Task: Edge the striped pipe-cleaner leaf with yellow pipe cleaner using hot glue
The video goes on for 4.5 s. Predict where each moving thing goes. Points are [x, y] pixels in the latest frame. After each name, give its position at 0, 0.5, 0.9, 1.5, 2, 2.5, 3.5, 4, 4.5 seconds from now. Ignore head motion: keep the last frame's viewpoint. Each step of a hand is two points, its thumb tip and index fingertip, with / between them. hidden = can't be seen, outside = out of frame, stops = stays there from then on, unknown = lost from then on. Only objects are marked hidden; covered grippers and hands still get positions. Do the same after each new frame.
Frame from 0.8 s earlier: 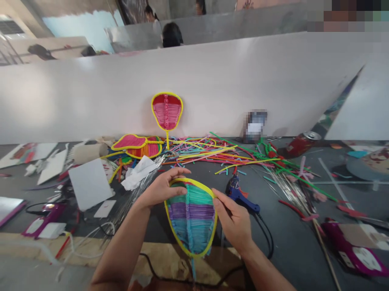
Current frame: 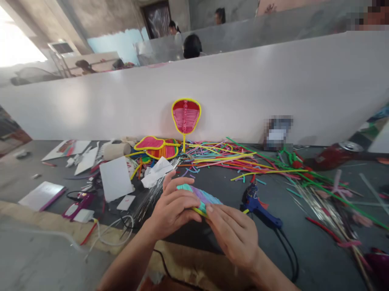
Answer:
teal and purple striped pipe-cleaner leaf with yellow edging: [204, 201] [202, 216] [201, 235] [216, 228] [216, 223] [216, 227] [218, 231] [215, 226] [218, 225]
blue hot glue gun: [258, 208] [258, 208] [258, 208] [258, 208] [259, 196] [271, 220] [253, 217] [277, 201] [275, 201]
left hand: [203, 219]/[200, 205] [193, 226]/[193, 224] [197, 209]/[196, 207] [217, 199]/[221, 200] [216, 196]/[217, 195] [209, 201]/[205, 202] [206, 206]/[205, 204] [210, 203]/[205, 199] [214, 201]/[212, 198]
right hand: [212, 222]/[205, 211] [203, 231]/[197, 227] [209, 218]/[203, 214] [263, 204]/[254, 198] [264, 207]/[261, 191] [276, 229]/[256, 233] [255, 227]/[248, 236] [275, 209]/[273, 194] [228, 220]/[225, 205]

